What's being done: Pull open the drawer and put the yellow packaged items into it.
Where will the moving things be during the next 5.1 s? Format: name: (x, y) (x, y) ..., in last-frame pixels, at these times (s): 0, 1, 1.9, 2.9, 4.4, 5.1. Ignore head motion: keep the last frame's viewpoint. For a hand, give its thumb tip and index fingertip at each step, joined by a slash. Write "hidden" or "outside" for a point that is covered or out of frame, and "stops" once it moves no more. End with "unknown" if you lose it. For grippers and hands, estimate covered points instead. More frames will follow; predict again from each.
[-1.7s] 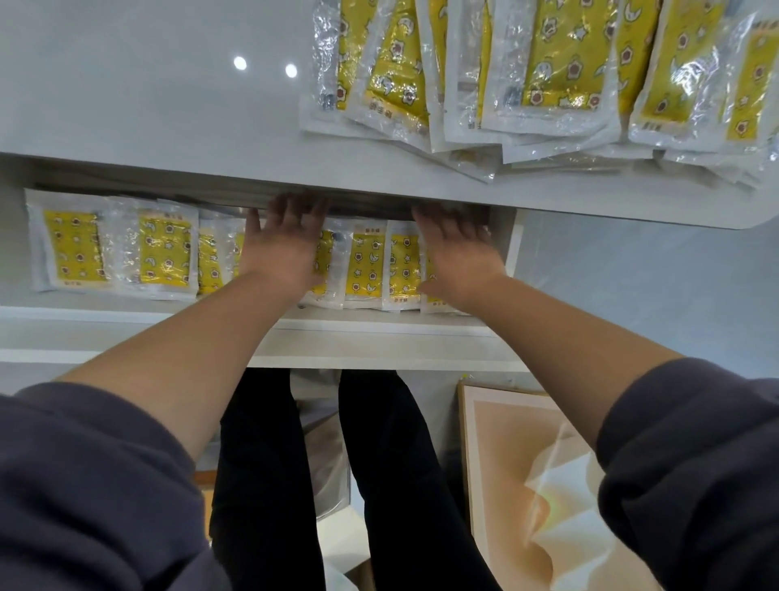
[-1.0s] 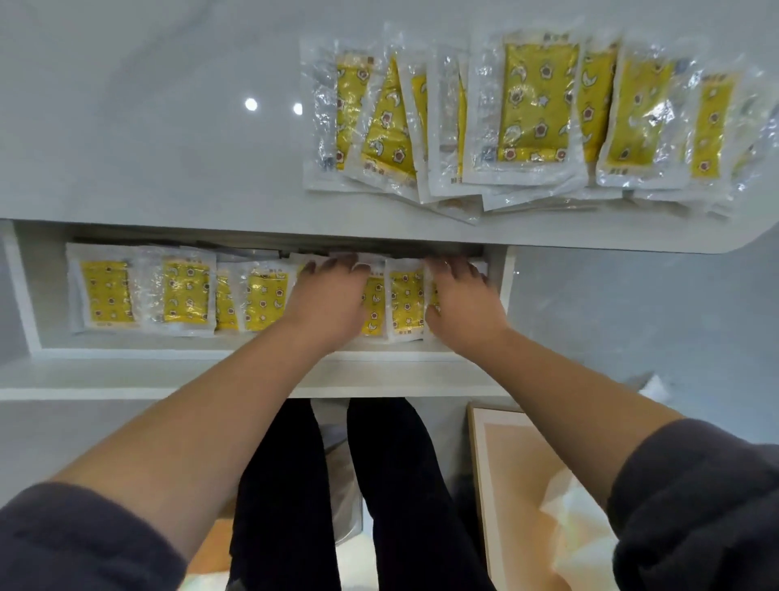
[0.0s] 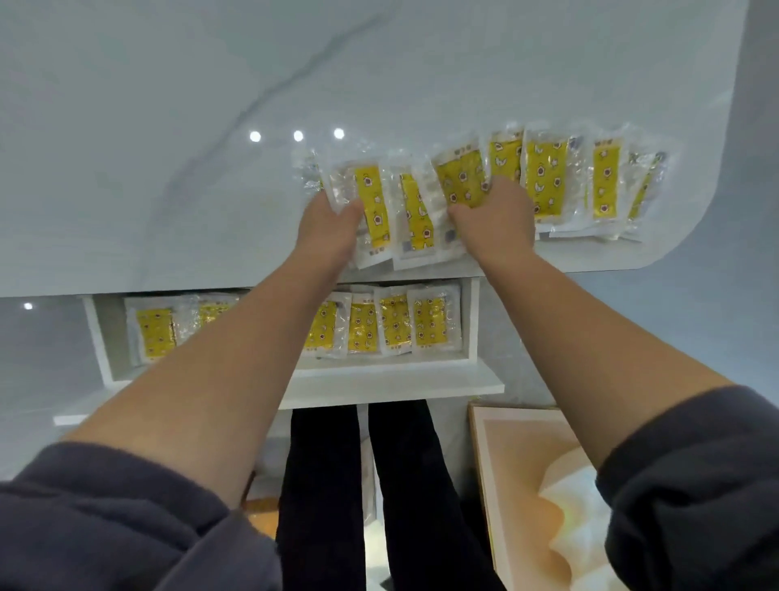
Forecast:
bunch of yellow packets: (368, 210) (313, 270) (199, 327) (210, 326) (167, 324) (167, 324)
bunch of yellow packets: (460, 179) (374, 253) (297, 326) (272, 328) (310, 326) (310, 326)
bunch of yellow packets: (346, 195) (346, 195) (346, 195) (346, 195) (283, 217) (275, 210)
bunch of yellow packets: hidden (421, 196) (421, 196) (421, 196) (370, 200) (358, 210)
left hand: (357, 197)/(356, 196) (289, 262)/(293, 258) (145, 329)/(144, 337) (198, 346)/(206, 283) (289, 244)/(270, 192) (282, 216)/(204, 152)
right hand: (458, 206)/(470, 203) (352, 268)/(378, 240) (295, 329)/(306, 333) (261, 334)/(252, 289) (357, 227)/(365, 210) (335, 217)/(395, 165)

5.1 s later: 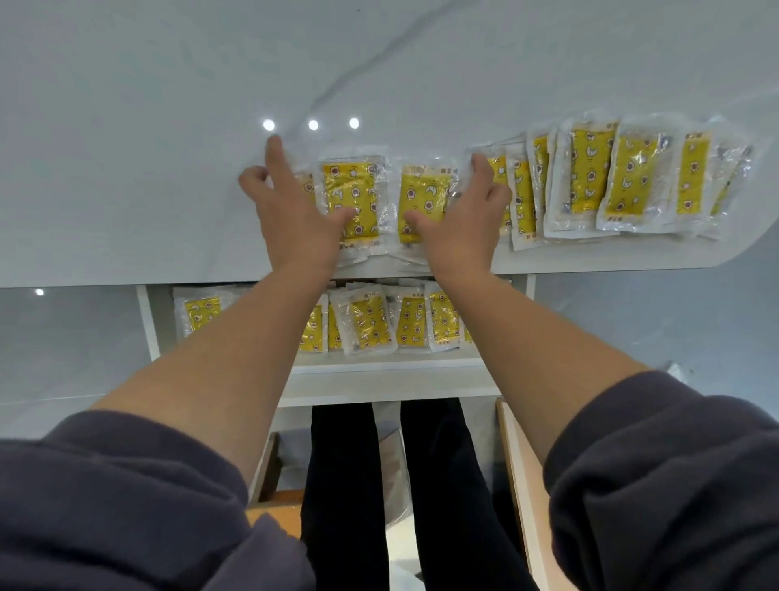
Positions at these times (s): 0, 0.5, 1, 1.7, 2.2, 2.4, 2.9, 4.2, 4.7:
bunch of yellow packets: (348, 201) (350, 210) (373, 319) (395, 316) (411, 314) (408, 318) (367, 322) (331, 319) (328, 318)
bunch of yellow packets: (426, 202) (421, 206) (446, 316) (466, 311) (457, 316) (453, 315) (449, 313) (398, 311) (392, 313)
left hand: (356, 207)/(282, 139) (359, 200)/(309, 179) (375, 323)/(367, 305) (380, 306)/(367, 292) (418, 313)/(422, 268) (399, 319)/(401, 282) (374, 318)/(346, 275) (322, 333)/(305, 269) (325, 324)/(318, 280)
right hand: (408, 209)/(473, 156) (416, 202)/(458, 194) (446, 311)/(446, 299) (497, 306)/(491, 294) (450, 307)/(432, 266) (457, 304)/(447, 280) (453, 308)/(459, 266) (391, 328)/(386, 271) (381, 322)/(382, 276)

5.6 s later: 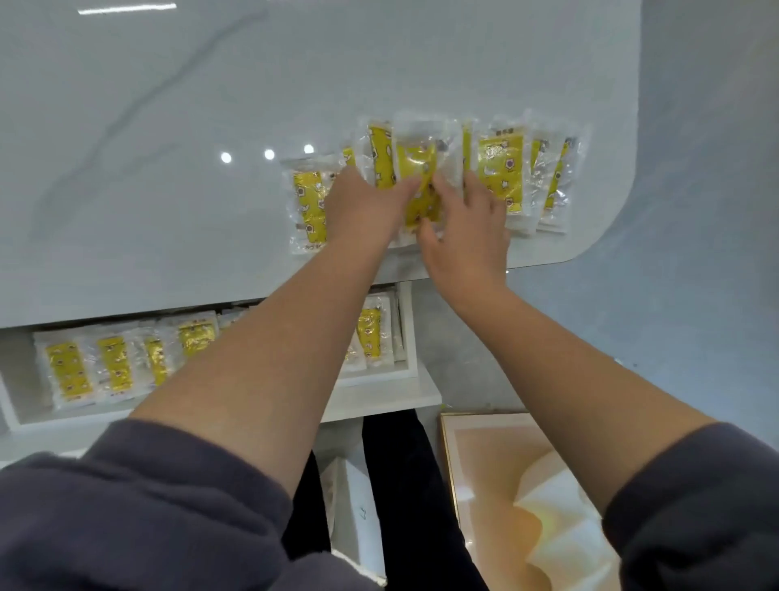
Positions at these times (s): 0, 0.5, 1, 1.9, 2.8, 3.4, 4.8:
bunch of yellow packets: (308, 336) (327, 336) (327, 336) hidden hidden hidden hidden
bunch of yellow packets: (380, 158) (327, 232) (285, 230) (256, 340) (214, 353) (138, 366) (213, 351)
bunch of yellow packets: (422, 177) (417, 166) (362, 212) (362, 273) (341, 328) (266, 340) (332, 335)
left hand: (418, 166)/(356, 163) (336, 227)/(309, 232) (285, 219)/(278, 224) (260, 342)/(258, 337) (204, 343)/(208, 356) (150, 370)/(107, 319) (252, 314)/(263, 311)
right hand: (429, 219)/(440, 172) (412, 195)/(441, 154) (356, 194)/(371, 206) (365, 268)/(377, 277) (333, 329)/(337, 330) (246, 333)/(252, 288) (301, 319)/(297, 309)

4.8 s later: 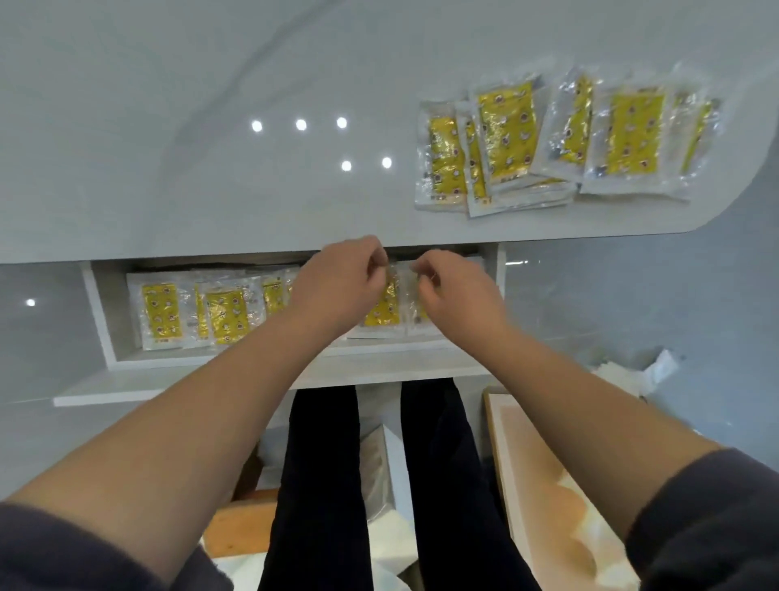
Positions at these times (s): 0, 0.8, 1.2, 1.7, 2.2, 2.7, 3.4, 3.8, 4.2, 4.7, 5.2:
bunch of yellow packets: (508, 132) (485, 137) (372, 152) (317, 168) (330, 164) (310, 178) (268, 180) (268, 177) (215, 169) (181, 186) (198, 180)
bunch of yellow packets: hidden hidden hidden (431, 158) (431, 158) (434, 154) (382, 160) (384, 166) (355, 164) (326, 179) (330, 181)
left hand: (380, 262)/(386, 260) (485, 135)/(459, 127) (377, 149)/(360, 145) (307, 171)/(289, 166) (323, 176)/(284, 117) (447, 207)/(467, 126) (297, 215)/(252, 143) (283, 211)/(256, 138) (223, 207)/(224, 146) (237, 249)/(245, 203) (226, 197)/(131, 147)
right hand: (422, 272)/(413, 262) (504, 178)/(521, 114) (476, 168)/(489, 108) (457, 192)/(455, 135) (481, 169)/(491, 106) (510, 179)/(536, 107) (395, 195)/(383, 142) (367, 210)/(386, 148) (341, 179)/(360, 156) (328, 199)/(361, 172) (300, 195)/(379, 149)

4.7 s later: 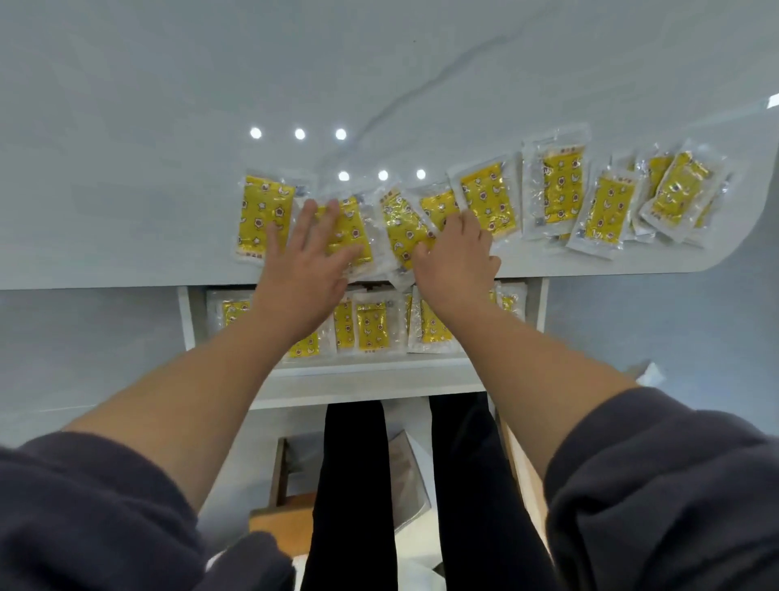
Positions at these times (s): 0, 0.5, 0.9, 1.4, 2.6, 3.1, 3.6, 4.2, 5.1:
bunch of yellow packets: (310, 225) (322, 220) (338, 219) (346, 227) (414, 321) (358, 326) (277, 332) (275, 329) (252, 326)
bunch of yellow packets: (420, 219) (420, 220) (416, 224) (426, 230) (473, 317) (514, 318) (342, 328) (331, 330) hidden
bunch of yellow packets: (609, 208) (609, 208) (609, 208) (609, 208) (609, 208) (609, 208) hidden hidden (591, 211)
left hand: (345, 278)/(355, 239) (337, 233)/(262, 188) (355, 231)/(279, 195) (346, 237)/(326, 157) (399, 307)/(412, 299) (346, 322)/(371, 297) (263, 307)/(285, 292) (282, 337)/(289, 286) (556, 218)/(492, 211)
right hand: (429, 239)/(453, 216) (401, 233)/(468, 197) (395, 231)/(438, 221) (422, 233)/(441, 214) (483, 318)/(495, 305) (536, 314)/(535, 320) (355, 328)/(357, 337) (341, 345)/(325, 290) (607, 247)/(614, 226)

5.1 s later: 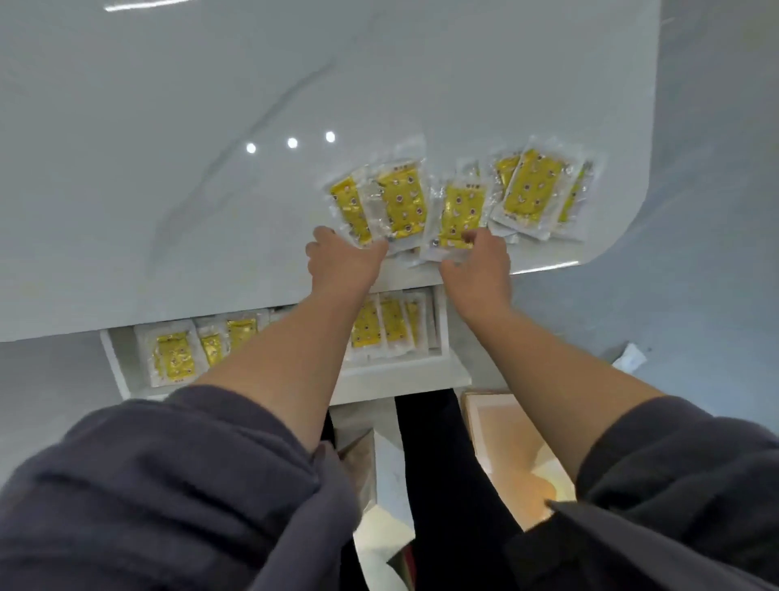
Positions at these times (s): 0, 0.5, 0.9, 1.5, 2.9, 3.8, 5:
bunch of yellow packets: (383, 203) (366, 214) (348, 218) (337, 240) (270, 331) (302, 339) (282, 335)
bunch of yellow packets: (460, 216) (436, 214) (414, 216) (416, 226) (371, 296) (368, 326) (352, 326)
single yellow packet: hidden (403, 165) (403, 165) (400, 177) (344, 189) stops
left hand: (384, 237)/(335, 234) (378, 205)/(327, 204) (373, 202)/(310, 212) (352, 221)/(332, 218) (273, 330)/(266, 320) (298, 336)/(278, 335) (262, 359)/(249, 314)
right hand: (449, 256)/(463, 233) (449, 248)/(448, 216) (407, 215)/(442, 185) (412, 211)/(422, 200) (372, 320)/(371, 298) (357, 334)/(391, 314) (342, 347)/(330, 297)

